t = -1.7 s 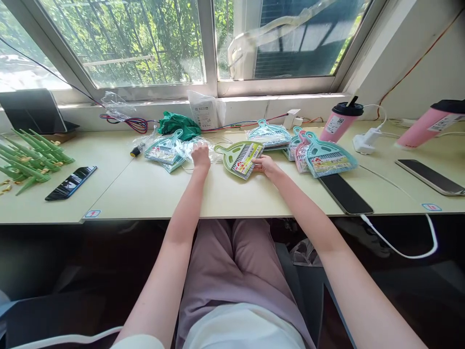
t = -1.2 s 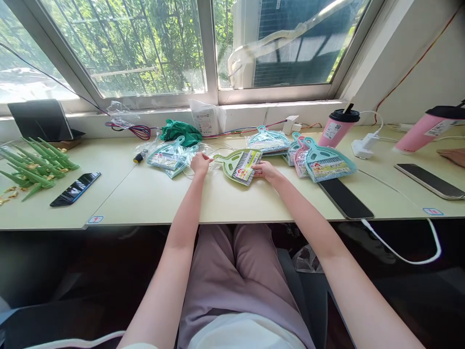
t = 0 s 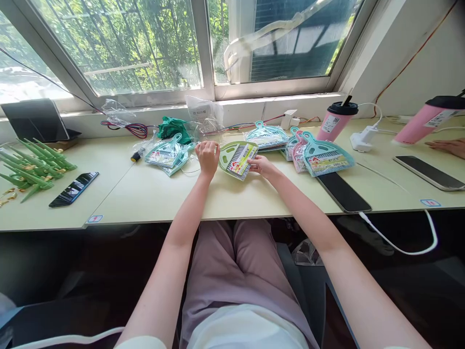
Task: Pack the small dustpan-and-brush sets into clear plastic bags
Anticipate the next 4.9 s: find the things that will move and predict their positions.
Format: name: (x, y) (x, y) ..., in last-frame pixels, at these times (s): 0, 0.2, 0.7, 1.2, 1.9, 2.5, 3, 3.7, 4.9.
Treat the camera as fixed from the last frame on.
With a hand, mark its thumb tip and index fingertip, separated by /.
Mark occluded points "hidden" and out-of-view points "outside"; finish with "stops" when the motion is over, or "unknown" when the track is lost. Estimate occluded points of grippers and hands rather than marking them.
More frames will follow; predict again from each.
green dustpan-and-brush set: (237, 159) (238, 151) (246, 139) (245, 141) (252, 138) (255, 136) (253, 134) (247, 139) (238, 139)
clear plastic bag: (205, 130) (213, 120) (229, 119) (241, 122) (248, 124) (252, 124) (250, 124) (245, 132) (238, 136)
left hand: (218, 146)/(221, 147) (220, 146)/(223, 146) (216, 133)/(195, 126) (237, 147)/(236, 148) (238, 147)/(225, 133) (242, 159)/(228, 135) (229, 138)/(225, 133) (245, 154)/(241, 150) (237, 153)/(231, 147)
right hand: (245, 161)/(246, 159) (242, 155)/(246, 154) (251, 149)/(253, 146) (249, 149)/(252, 147) (257, 147)/(261, 147) (259, 147)/(262, 147) (258, 146)/(262, 144) (251, 143)/(254, 147) (253, 146)/(254, 153)

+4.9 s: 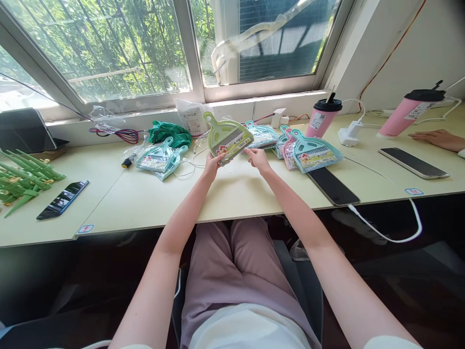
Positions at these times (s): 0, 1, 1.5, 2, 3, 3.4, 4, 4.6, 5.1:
green dustpan-and-brush set: (228, 140) (233, 143) (237, 143) (236, 142) (221, 142) (226, 150) (233, 148) (233, 151) (238, 142)
clear plastic bag: (228, 137) (233, 141) (237, 140) (236, 139) (220, 142) (225, 150) (232, 149) (233, 152) (238, 142)
left hand: (228, 153)/(222, 148) (235, 156)/(229, 151) (239, 159)/(232, 151) (237, 158)/(231, 151) (215, 155)/(215, 150) unknown
right hand: (243, 146)/(245, 153) (237, 153)/(244, 159) (240, 150)/(242, 163) (240, 149)/(238, 164) (248, 148)/(244, 145) (247, 148)/(242, 152) (250, 147)/(248, 146) (242, 153)/(248, 156) (250, 150)/(252, 150)

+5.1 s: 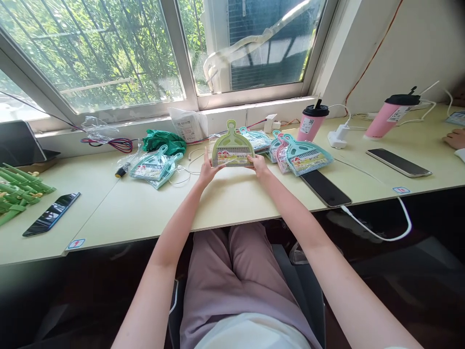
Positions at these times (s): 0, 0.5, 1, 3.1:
green dustpan-and-brush set: (232, 148) (226, 151) (227, 149) (247, 140)
clear plastic bag: (232, 148) (226, 151) (227, 149) (247, 140)
left hand: (227, 165)/(213, 148) (214, 158)/(212, 161) (227, 162)/(213, 159) (178, 171)/(171, 162)
right hand: (245, 156)/(246, 156) (237, 156)/(239, 156) (229, 160)/(247, 148) (255, 148)/(266, 135)

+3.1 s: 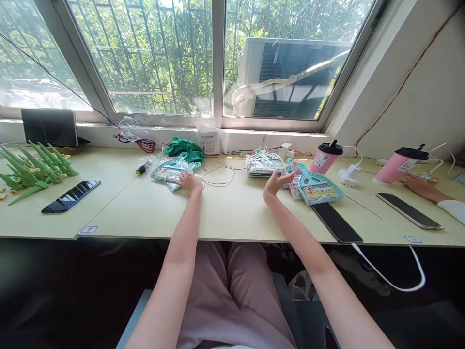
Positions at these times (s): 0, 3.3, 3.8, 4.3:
teal dustpan: (171, 169) (238, 172) (237, 168) (236, 164)
teal hand brush: (171, 169) (237, 171) (236, 167) (235, 163)
yellow printed label card: (168, 174) (237, 184) (239, 180) (241, 177)
clear plastic bag: (169, 170) (239, 172) (236, 164) (234, 156)
right hand: (271, 170)/(283, 160) (237, 188)/(238, 190) (243, 175)/(241, 182) (239, 175)/(244, 183)

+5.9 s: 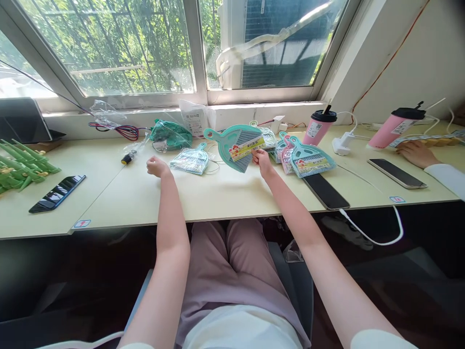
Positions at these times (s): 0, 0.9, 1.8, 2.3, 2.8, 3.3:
teal dustpan: (238, 145) (220, 149) (231, 158) (228, 170) (222, 159) (229, 165)
teal hand brush: (237, 144) (219, 148) (267, 157) (271, 180) (275, 176) (228, 164)
yellow printed label card: (247, 148) (257, 171) (259, 176) stops
clear plastic bag: (161, 142) (175, 162) stops
left hand: (157, 158)/(154, 157) (204, 140)/(209, 148) (221, 148)/(221, 156) (217, 159)/(214, 161) (209, 150)/(208, 150) (223, 151)/(220, 158)
right hand: (247, 148)/(254, 153) (257, 170)/(263, 168) (261, 140)/(259, 153) (275, 169)/(274, 170) (274, 163)/(278, 163) (232, 147)/(235, 150)

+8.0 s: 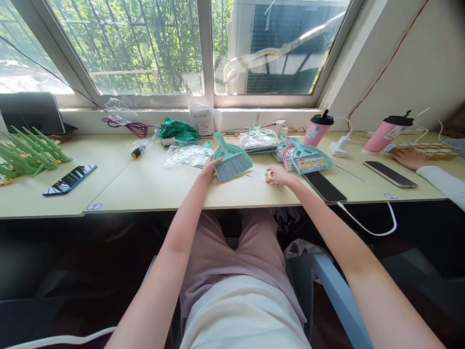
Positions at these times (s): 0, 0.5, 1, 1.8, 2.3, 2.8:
teal dustpan: (231, 160) (225, 155) (216, 151) (218, 150) (222, 149) (223, 150)
teal hand brush: (230, 160) (224, 154) (216, 150) (217, 148) (220, 148) (222, 149)
yellow printed label card: (262, 175) (260, 182) (238, 146) (226, 155) (230, 155) (231, 155)
left hand: (225, 158)/(220, 151) (221, 154)/(214, 149) (215, 152)/(208, 148) (216, 150)/(209, 149) (225, 161)/(215, 150) (227, 161)/(216, 147)
right hand: (267, 181)/(265, 174) (263, 183)/(259, 175) (234, 146)/(235, 150) (230, 156)/(231, 157) (227, 157)/(232, 160) (228, 157)/(234, 161)

